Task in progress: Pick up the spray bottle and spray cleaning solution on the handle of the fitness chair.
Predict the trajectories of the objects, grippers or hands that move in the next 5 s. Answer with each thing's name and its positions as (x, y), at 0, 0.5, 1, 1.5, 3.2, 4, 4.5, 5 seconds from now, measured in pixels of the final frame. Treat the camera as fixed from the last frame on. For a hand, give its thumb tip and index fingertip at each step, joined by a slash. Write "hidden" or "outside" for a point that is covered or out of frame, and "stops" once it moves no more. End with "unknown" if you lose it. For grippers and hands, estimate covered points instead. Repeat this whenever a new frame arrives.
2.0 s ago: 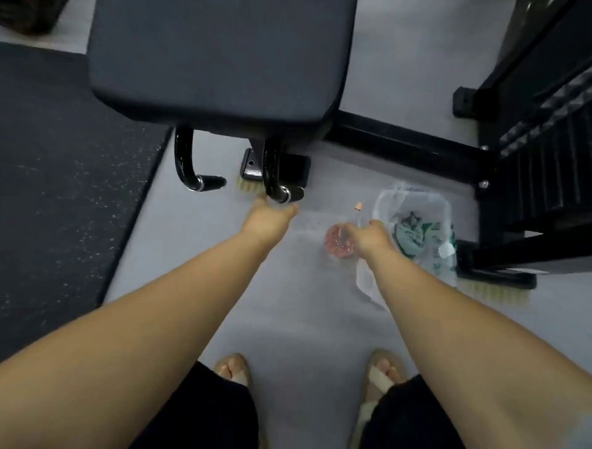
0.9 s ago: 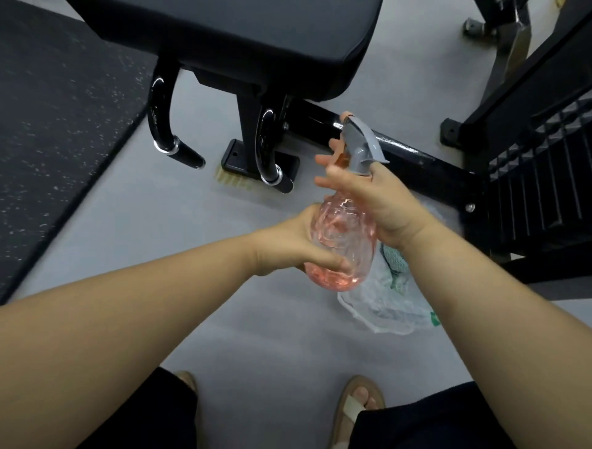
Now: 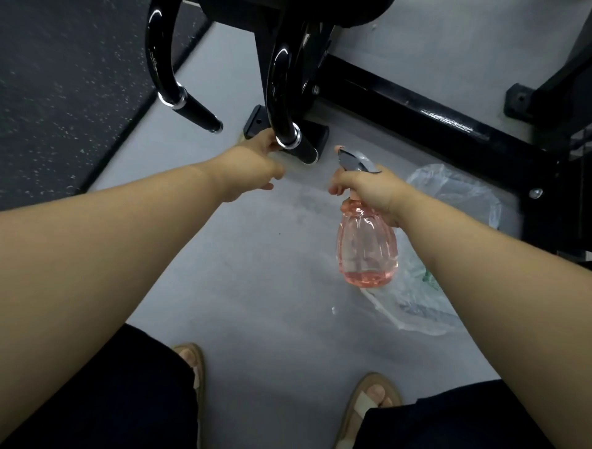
pink spray bottle: (365, 233) (340, 239) (236, 210) (225, 201) (198, 205) (107, 195) (94, 175) (114, 186)
left hand: (280, 170)/(291, 130) (259, 169)/(274, 140) (172, 139)/(178, 92) (170, 139)/(183, 98) (256, 162)/(261, 179) (159, 142)/(183, 158) (151, 116)/(157, 138) (165, 125)/(171, 151)
right hand: (332, 184)/(331, 186) (297, 193)/(298, 186) (204, 153)/(211, 157) (209, 144)/(214, 145) (297, 137)/(297, 145) (203, 113)/(209, 119) (192, 98)/(186, 98) (195, 97)/(192, 101)

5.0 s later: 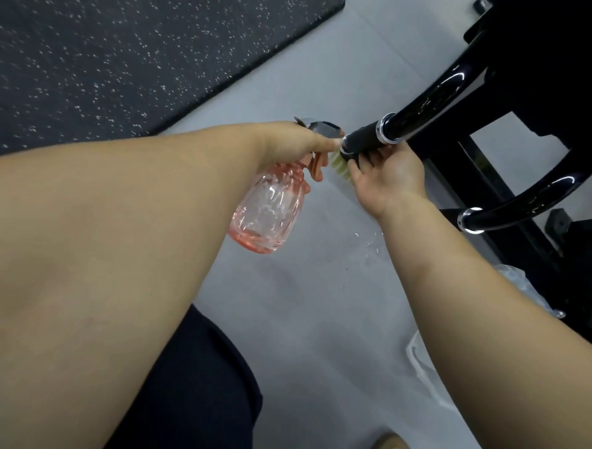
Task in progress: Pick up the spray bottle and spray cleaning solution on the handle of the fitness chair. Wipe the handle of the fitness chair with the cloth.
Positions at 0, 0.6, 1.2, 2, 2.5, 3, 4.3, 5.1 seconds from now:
pink spray bottle: (277, 194) (370, 304) (500, 315) (542, 309) (555, 317) (576, 326) stops
green knitted cloth: hidden (502, 325) (502, 325) (495, 336) (470, 317) (566, 322) (582, 292) (499, 328)
left hand: (342, 143)/(327, 169) (396, 272)/(409, 246) (452, 230)/(434, 213) (487, 283)/(471, 276) (490, 286)/(487, 295) (570, 294)/(543, 281) (590, 303)/(552, 264) (508, 314)/(509, 318)
right hand: (383, 128)/(364, 123) (398, 236)/(384, 240) (476, 254)/(467, 270) (513, 320)/(507, 326) (474, 330)/(473, 316) (572, 306)/(556, 300) outside (521, 267)/(469, 267)

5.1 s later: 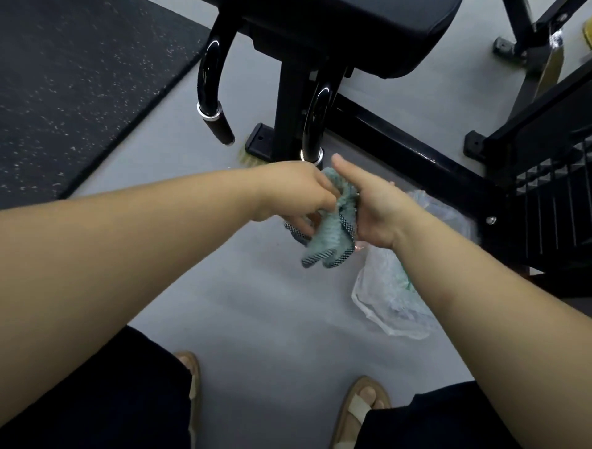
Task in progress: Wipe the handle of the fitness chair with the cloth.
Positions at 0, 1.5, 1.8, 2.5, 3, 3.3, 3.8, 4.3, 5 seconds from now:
green knitted cloth: (331, 224) (315, 175) (317, 172) (309, 179) (308, 177) (308, 184) (306, 169) (307, 141) (315, 128)
left hand: (329, 210)/(340, 215) (298, 169)/(323, 149) (284, 158)/(308, 146) (284, 164)/(309, 148) (282, 157)/(306, 146) (282, 160)/(309, 145) (276, 148)/(297, 152) (278, 131)/(296, 133) (283, 143)/(300, 145)
right hand: (320, 169)/(307, 190) (325, 134)/(306, 143) (318, 132)/(310, 145) (326, 140)/(312, 146) (318, 135)/(308, 146) (323, 145)/(306, 152) (323, 125)/(303, 136) (286, 137)/(328, 121) (292, 122)/(325, 118)

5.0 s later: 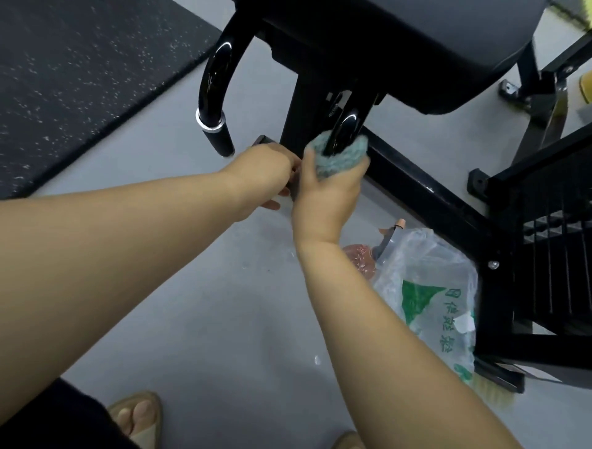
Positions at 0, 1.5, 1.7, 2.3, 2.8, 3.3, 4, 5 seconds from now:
green knitted cloth: (335, 159) (326, 145) (336, 158) (327, 136) (332, 184) (313, 204) (324, 201) (321, 208)
left hand: (293, 168)/(312, 173) (309, 131)/(326, 151) (301, 144)/(319, 162) (289, 158)/(303, 156) (310, 176)/(317, 186) (308, 199)/(304, 198) (313, 160)/(332, 172) (317, 178)/(333, 184)
right hand: (307, 146)/(343, 146) (320, 106)/(328, 117) (305, 150)/(336, 141) (332, 91)/(340, 108) (302, 180)/(337, 159) (333, 201)/(339, 179) (343, 172)/(342, 164) (323, 169)/(304, 178)

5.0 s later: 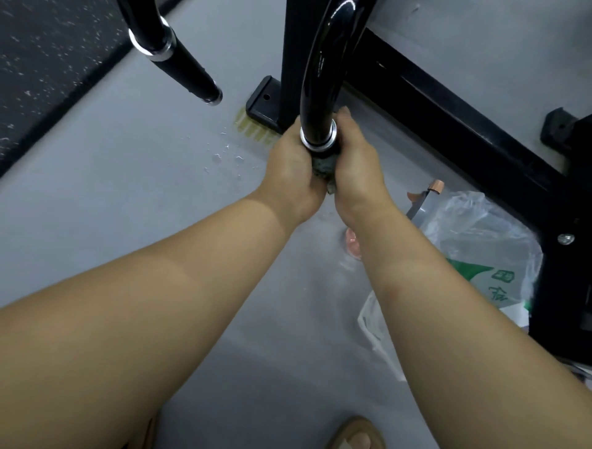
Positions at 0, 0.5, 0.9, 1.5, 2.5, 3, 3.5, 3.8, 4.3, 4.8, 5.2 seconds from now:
green knitted cloth: (324, 167) (323, 171) (322, 178) (318, 177) (322, 68) (310, 59) (326, 39) (293, 82) (273, 137) outside outside
left hand: (318, 125)/(339, 132) (321, 132)/(338, 140) (326, 145)/(338, 148) (313, 143)/(331, 147) (317, 81)/(326, 6) outside outside (251, 106)/(310, 86) (104, 18)/(115, 11) outside outside
right hand: (327, 111)/(301, 125) (330, 130)/(312, 131) (342, 136)/(313, 148) (351, 111)/(307, 131) (349, 43)/(315, 36) outside outside (301, 70)/(342, 62) (269, 135)/(287, 131) outside outside

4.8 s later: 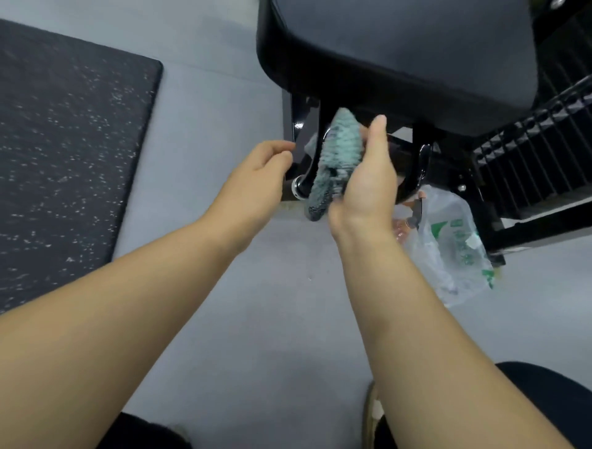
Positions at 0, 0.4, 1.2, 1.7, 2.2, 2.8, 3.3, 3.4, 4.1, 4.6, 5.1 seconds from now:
green knitted cloth: (337, 159) (311, 165) (307, 172) (302, 178) (301, 172) (315, 199) (297, 203) (295, 207) (291, 213) (287, 208) (291, 203)
left hand: (285, 153)/(302, 142) (277, 154)/(292, 150) (274, 161)/(282, 154) (276, 172)/(287, 180) (284, 165)/(280, 162) (308, 161)/(317, 178) (296, 198)/(308, 200) (300, 198)/(306, 198) (285, 185)/(295, 191) (270, 181)/(288, 182) (268, 174)/(281, 174)
right hand: (368, 118)/(341, 127) (298, 159)/(316, 155) (290, 165)/(315, 155) (289, 179)/(314, 162) (279, 173)/(294, 160) (295, 193)/(305, 173) (315, 159)/(291, 178) (301, 160)/(282, 182) (281, 174)/(269, 184) (305, 167)/(294, 185) (324, 166)/(298, 169)

